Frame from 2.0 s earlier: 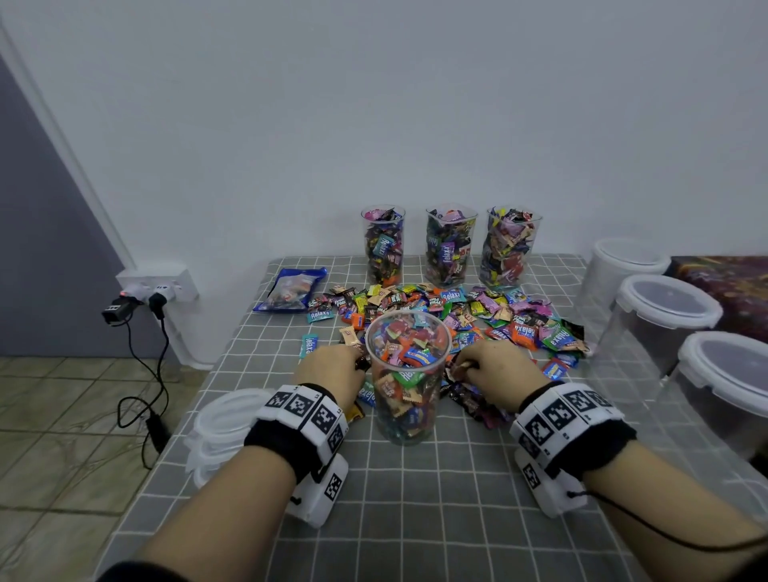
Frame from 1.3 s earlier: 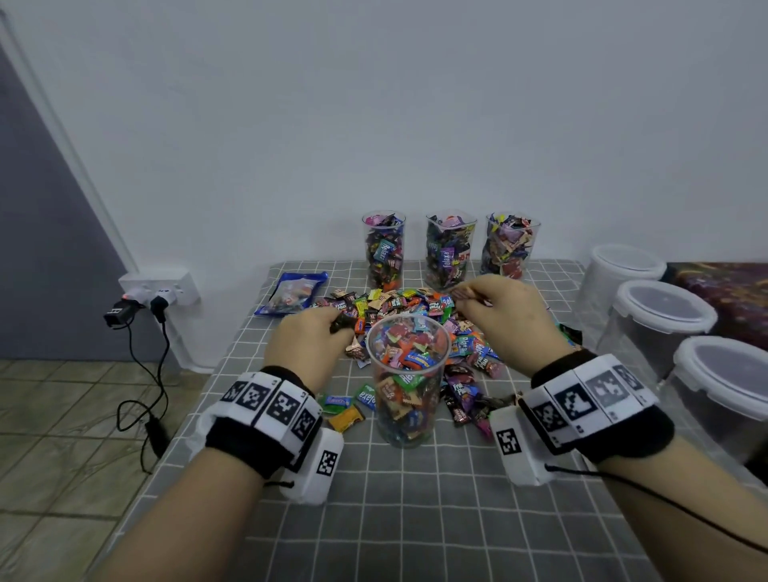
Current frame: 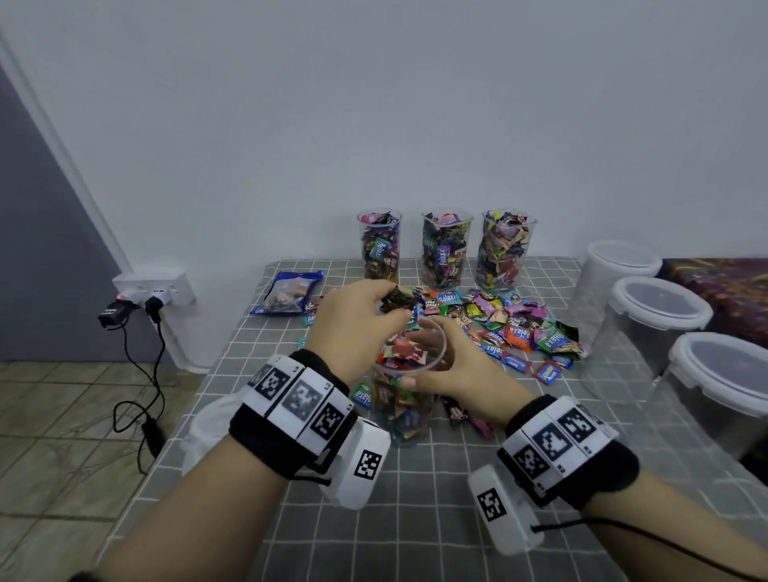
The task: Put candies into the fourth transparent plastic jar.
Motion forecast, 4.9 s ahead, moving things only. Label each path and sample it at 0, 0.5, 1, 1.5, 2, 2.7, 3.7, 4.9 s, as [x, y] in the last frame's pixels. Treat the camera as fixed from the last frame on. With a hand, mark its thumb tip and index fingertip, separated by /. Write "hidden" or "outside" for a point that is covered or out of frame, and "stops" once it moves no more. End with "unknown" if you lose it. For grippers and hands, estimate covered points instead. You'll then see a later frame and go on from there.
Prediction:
handful of dark-wrapped candies: [397, 299] [410, 349] [410, 349] [410, 349] [410, 349] [410, 349] [410, 349] hidden
handful of green and mixed candies: hidden hidden hidden hidden hidden hidden [350, 389] [341, 316]
handful of dark-wrapped candies: hidden hidden hidden hidden hidden hidden [464, 374] [406, 335]
left hand: [407, 308]/[413, 300] [417, 315]/[425, 295] [355, 312]/[367, 307] [355, 417]/[358, 360] [357, 406]/[369, 379] [355, 405]/[369, 389] [339, 382]/[341, 380] [344, 323]/[346, 319]
right hand: [402, 384]/[411, 324] [403, 383]/[412, 323] [438, 392]/[439, 333] [463, 429]/[456, 349] [452, 419]/[434, 368] [464, 387]/[453, 378] [472, 374]/[465, 372] [417, 339]/[401, 331]

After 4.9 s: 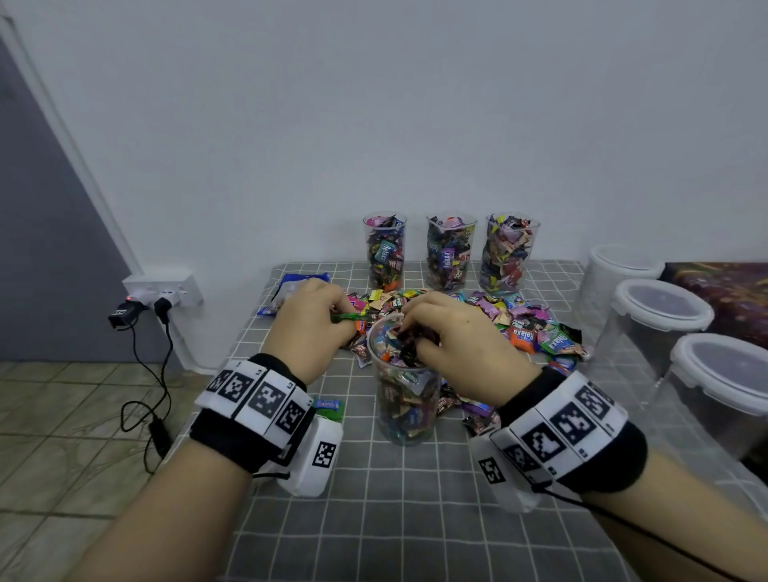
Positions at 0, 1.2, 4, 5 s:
handful of green and mixed candies: [348, 316] [404, 318] hidden hidden
left hand: [351, 323]/[353, 319] [408, 321]/[420, 316] [368, 374]/[369, 366] [357, 357]/[364, 357]
right hand: [422, 338]/[407, 330] [400, 385]/[416, 327] [455, 419]/[427, 370] [477, 384]/[470, 387]

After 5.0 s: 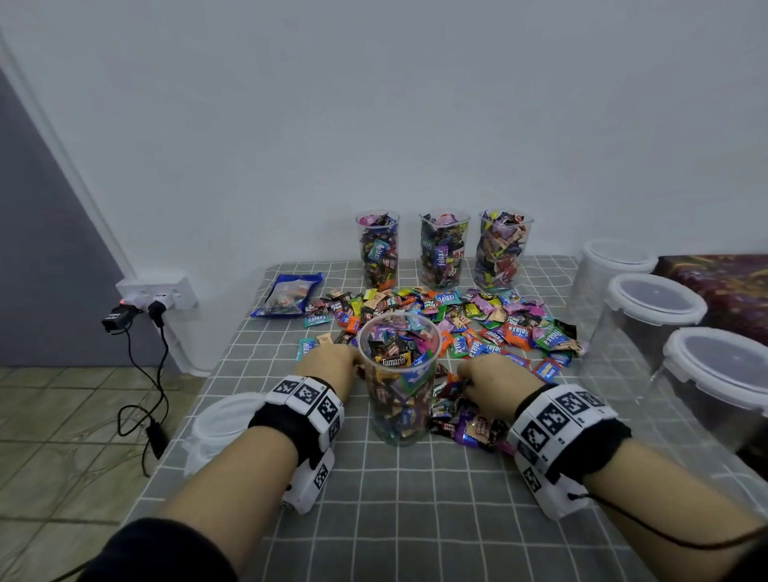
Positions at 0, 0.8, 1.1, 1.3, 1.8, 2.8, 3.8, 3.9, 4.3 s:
handful of orange and mixed candies: [462, 382] [462, 301] [411, 295] [388, 317] [388, 348] hidden hidden hidden hidden
handful of mixed wrapped candies: hidden [348, 319] [347, 292] [351, 287] [356, 282] [411, 345] hidden hidden hidden
left hand: [350, 357]/[358, 357] [345, 314]/[353, 306] [347, 302]/[355, 288] [352, 300]/[359, 284] [357, 293]/[367, 278] [413, 318]/[420, 317] [353, 405]/[365, 367] [355, 411]/[365, 373] [367, 393]/[362, 381]
right hand: [472, 381]/[465, 385] [462, 302]/[469, 317] [418, 296]/[424, 308] [399, 322]/[403, 330] [399, 336]/[412, 286] [393, 381]/[405, 322] [450, 448]/[428, 367] [437, 447]/[419, 375] [442, 432]/[418, 395]

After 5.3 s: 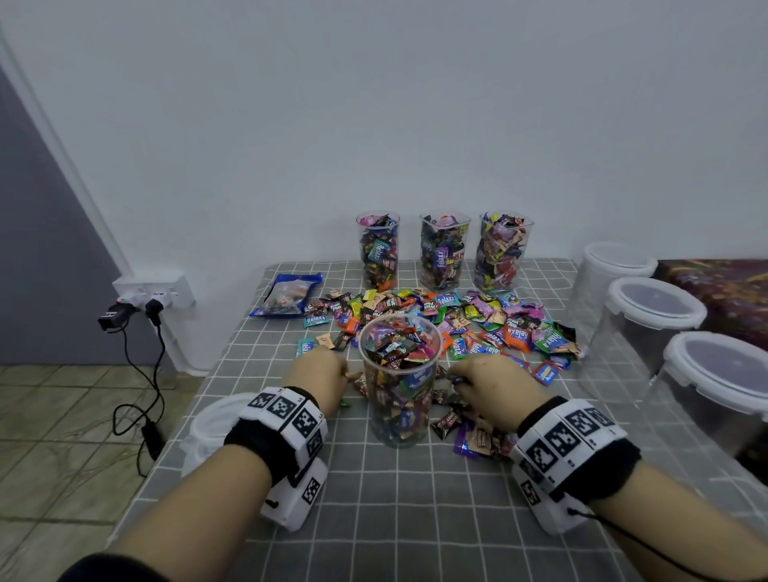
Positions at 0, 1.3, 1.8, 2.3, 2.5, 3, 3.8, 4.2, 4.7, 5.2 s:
handful of beige and mixed candies: [349, 374] [349, 305] [414, 304] [435, 343] [442, 347] [421, 343] [421, 343] [421, 343] [421, 343] hidden
left hand: [339, 370]/[344, 373] [357, 301]/[360, 312] [421, 303]/[408, 327] [405, 300]/[411, 296] [447, 332]/[440, 320] [390, 284]/[398, 283] [429, 337]/[433, 339] [392, 321]/[398, 323] [398, 326]/[393, 310] [425, 384]/[380, 312]
right hand: [457, 377]/[442, 372] [394, 344]/[408, 287] [393, 388]/[409, 322] [392, 386]/[405, 324] [393, 386]/[400, 335] [392, 385]/[406, 330] [394, 387]/[408, 328] [394, 387]/[408, 322] [428, 388]/[437, 344] [443, 404]/[458, 369]

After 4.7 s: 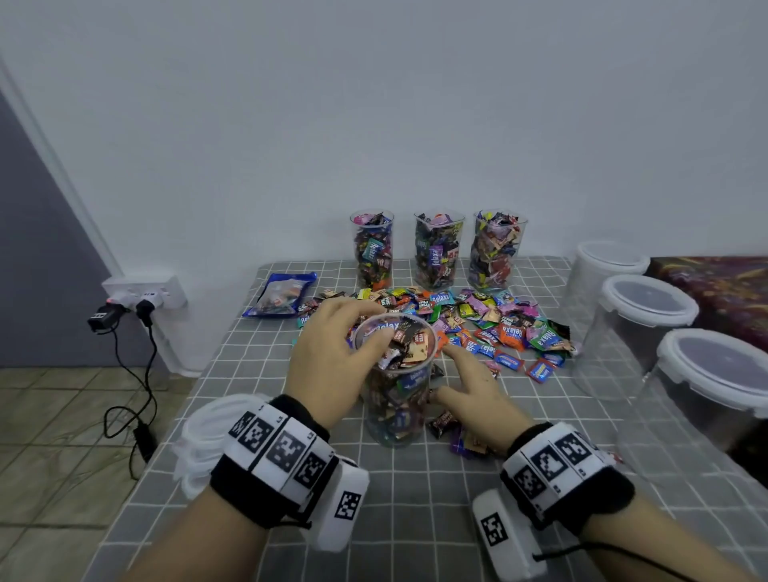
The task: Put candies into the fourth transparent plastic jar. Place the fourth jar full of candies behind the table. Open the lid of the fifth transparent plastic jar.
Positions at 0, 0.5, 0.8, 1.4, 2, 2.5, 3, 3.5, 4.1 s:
clear plastic jar of candies: [396, 380] [396, 370] [403, 362] [338, 227] [335, 248] stops
empty clear plastic jar: [592, 292] [592, 292] [592, 292] [592, 292] [592, 292] [592, 292] [592, 292] [597, 281] [532, 250]
round white clip lid: [612, 254] [612, 254] [612, 254] [612, 254] [612, 254] [612, 254] [612, 254] [620, 255] [546, 205]
left hand: [393, 325]/[387, 309] [421, 383]/[375, 311] [413, 366]/[389, 311] [337, 200]/[303, 194] [347, 222]/[308, 222] [395, 209]/[351, 170] [566, 276]/[527, 239] [627, 288]/[586, 258] [549, 249]/[530, 234]
right hand: [424, 387]/[432, 343] [439, 403]/[453, 368] [439, 403]/[453, 367] [440, 403]/[454, 367] [441, 403]/[452, 362] [446, 396]/[462, 356] [505, 422]/[529, 383] [506, 427]/[525, 389] [502, 425]/[522, 389]

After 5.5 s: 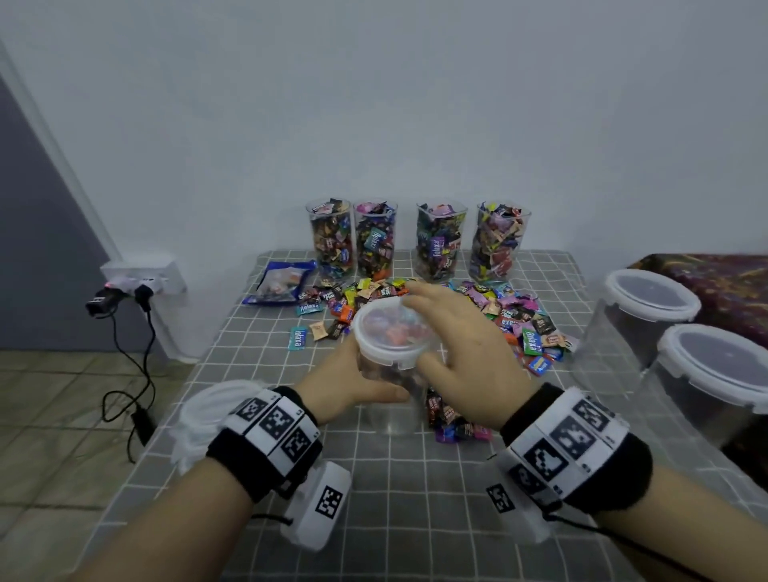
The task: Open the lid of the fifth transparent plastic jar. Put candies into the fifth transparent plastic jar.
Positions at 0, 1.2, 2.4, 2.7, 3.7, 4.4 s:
empty clear plastic jar: [394, 378] [390, 386] [408, 391] [408, 391] [411, 387] [401, 375]
round white clip lid: [394, 328] [382, 327] [411, 340] [411, 338] [417, 333] [261, 346]
left hand: [404, 396]/[398, 331] [403, 393]/[400, 345] [397, 409]/[416, 351] [404, 415]/[416, 349] [427, 386]/[417, 289] [274, 377]/[268, 323]
right hand: [422, 346]/[400, 302] [380, 353]/[386, 333] [400, 282]/[404, 312] [422, 299]/[438, 332] [407, 402]/[404, 327] [398, 398]/[404, 336]

